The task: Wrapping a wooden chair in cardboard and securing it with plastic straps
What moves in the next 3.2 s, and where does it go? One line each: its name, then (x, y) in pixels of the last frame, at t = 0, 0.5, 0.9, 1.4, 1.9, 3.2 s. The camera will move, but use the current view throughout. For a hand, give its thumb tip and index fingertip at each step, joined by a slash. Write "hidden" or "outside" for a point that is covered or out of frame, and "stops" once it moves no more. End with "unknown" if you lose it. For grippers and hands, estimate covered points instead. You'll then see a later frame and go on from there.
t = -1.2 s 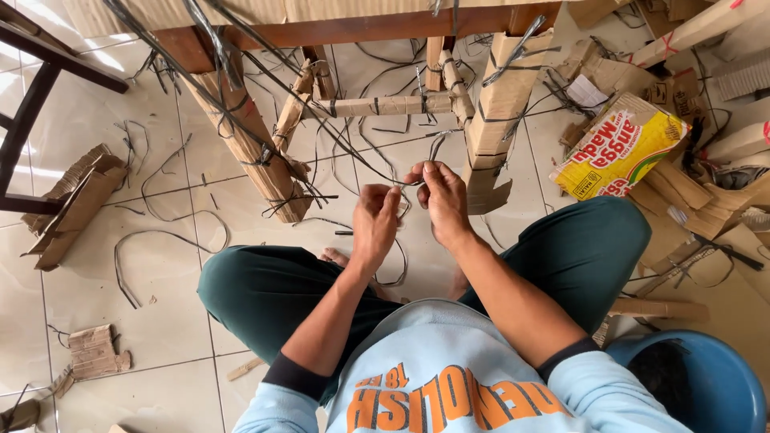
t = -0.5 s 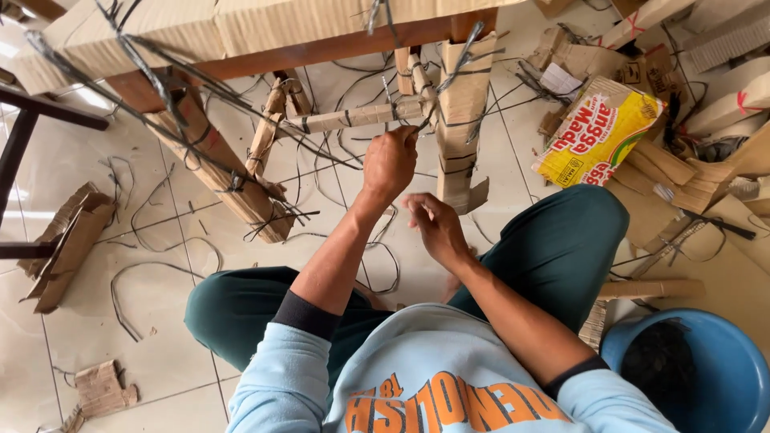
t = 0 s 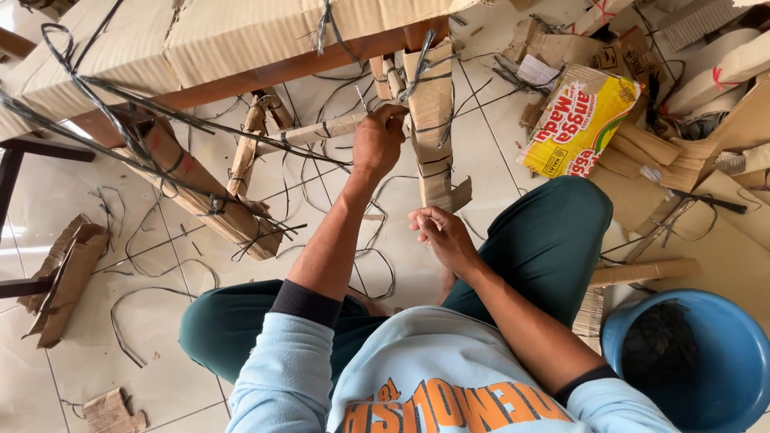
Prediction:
black plastic strap: (387, 111) (401, 118) (409, 125) (454, 112) (463, 111) (355, 191)
left hand: (399, 121)/(409, 113) (410, 119)/(424, 119) (411, 124)/(420, 96) (413, 125)/(434, 122) (411, 126)/(428, 129) (288, 207)/(286, 187)
right hand: (420, 217)/(411, 216) (422, 216)/(413, 214) (430, 214)/(421, 213) (430, 213)/(422, 212) (492, 103)/(478, 106) outside

